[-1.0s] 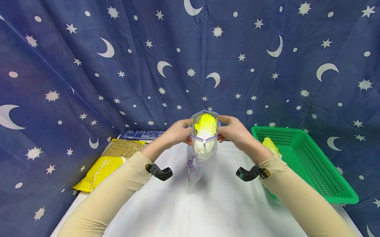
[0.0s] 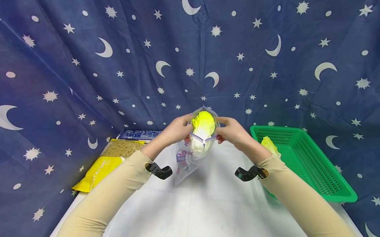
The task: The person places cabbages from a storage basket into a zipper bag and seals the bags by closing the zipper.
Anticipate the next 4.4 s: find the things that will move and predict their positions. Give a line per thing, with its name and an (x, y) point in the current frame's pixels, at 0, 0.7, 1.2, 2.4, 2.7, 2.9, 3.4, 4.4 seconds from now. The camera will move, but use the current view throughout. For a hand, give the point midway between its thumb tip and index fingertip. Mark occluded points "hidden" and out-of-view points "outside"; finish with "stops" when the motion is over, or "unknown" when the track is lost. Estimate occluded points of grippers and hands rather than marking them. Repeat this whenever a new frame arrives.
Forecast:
clear cartoon-print zipper bag: (196, 146) (197, 149) (197, 151) (212, 149) (207, 151) (205, 152) (201, 149) (192, 146)
small napa cabbage: (202, 133) (203, 136) (203, 138) (211, 137) (206, 139) (205, 139) (202, 138) (188, 150)
left hand: (193, 121) (192, 124) (193, 125) (194, 130) (190, 130) (189, 129) (185, 122) (182, 118)

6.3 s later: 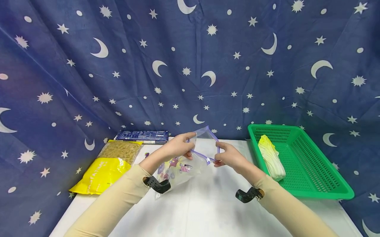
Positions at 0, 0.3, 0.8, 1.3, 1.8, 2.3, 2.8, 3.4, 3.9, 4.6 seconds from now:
clear cartoon-print zipper bag: (184, 166) (186, 167) (189, 164) stops
small napa cabbage: (169, 173) (169, 171) (170, 164) stops
left hand: (194, 139) (197, 143) (200, 149) (202, 153) (203, 154) stops
right hand: (215, 151) (217, 154) (220, 159) (221, 161) (228, 154) (248, 138) (265, 134) (273, 142) (276, 151) (272, 156)

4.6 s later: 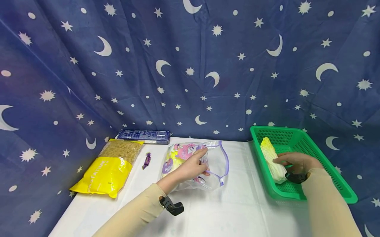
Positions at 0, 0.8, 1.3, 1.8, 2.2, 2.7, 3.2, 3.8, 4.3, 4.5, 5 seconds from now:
small napa cabbage with loose leaves: (274, 160) (274, 160) (274, 160) (274, 159) (281, 154) (286, 145) (264, 140) (241, 151) (233, 164) (232, 167) (231, 170)
right hand: (275, 158) (275, 160) (275, 159) (276, 158) (285, 152) (290, 144) (268, 138) (245, 149) (235, 159) (233, 162) (230, 165)

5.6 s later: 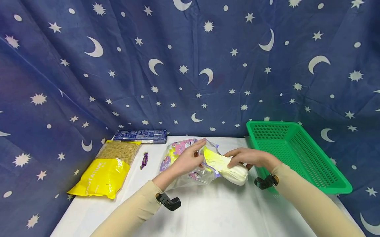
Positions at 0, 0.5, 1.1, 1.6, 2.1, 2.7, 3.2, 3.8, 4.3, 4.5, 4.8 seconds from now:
small napa cabbage with loose leaves: (224, 167) (224, 165) (222, 166) (223, 160) (218, 155) (213, 155) (212, 156) stops
right hand: (224, 161) (223, 159) (220, 159) (222, 154) (221, 149) (215, 151) (218, 155) (216, 156) (216, 157) (214, 157) (219, 153)

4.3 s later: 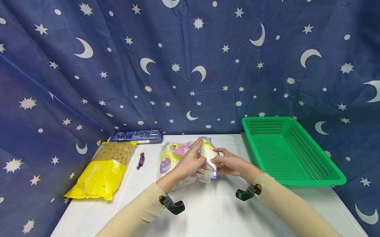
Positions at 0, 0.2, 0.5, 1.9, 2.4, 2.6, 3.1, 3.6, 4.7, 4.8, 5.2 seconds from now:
clear cartoon-print zipper bag: (188, 161) (188, 161) (186, 161) (185, 156) (187, 153) (188, 151) (190, 149) (192, 148) (197, 142) (197, 142) (198, 146)
small napa cabbage: (170, 161) (170, 161) (169, 163) (172, 174) (176, 172) (180, 170) (184, 169) (187, 169) (195, 162) (195, 162) (196, 168)
small napa cabbage with loose leaves: (207, 155) (206, 153) (205, 154) (197, 141) (196, 137) (196, 134) (198, 131) (196, 147) (198, 145) (199, 146) (200, 152)
left hand: (204, 149) (204, 149) (200, 146) (185, 132) (183, 127) (183, 125) (183, 122) (184, 119) (188, 118) stops
right hand: (211, 155) (209, 155) (214, 151) (213, 141) (212, 134) (212, 131) (212, 125) (212, 122) (205, 115) (204, 116) (204, 119)

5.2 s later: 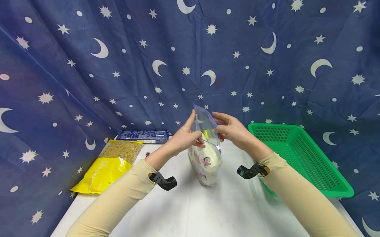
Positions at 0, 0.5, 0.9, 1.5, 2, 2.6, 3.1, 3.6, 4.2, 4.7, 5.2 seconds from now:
clear cartoon-print zipper bag: (205, 149) (206, 151) (205, 150) (202, 151) (201, 150) (203, 147) (202, 145) (199, 146) (198, 150) stops
small napa cabbage: (203, 170) (204, 172) (203, 171) (202, 171) (202, 171) (200, 161) (199, 163) (197, 163) (196, 167) stops
small napa cabbage with loose leaves: (207, 154) (207, 155) (207, 154) (204, 155) (203, 155) (206, 149) (204, 145) (202, 145) (200, 150) stops
left hand: (197, 122) (190, 118) (190, 110) (193, 115) (190, 116) (179, 117) (171, 119) (166, 122) (166, 126) (168, 119) (206, 122)
right hand: (213, 122) (214, 124) (213, 127) (214, 133) (210, 167) (227, 146) (235, 130) (234, 127) (231, 130) (232, 128) (233, 128)

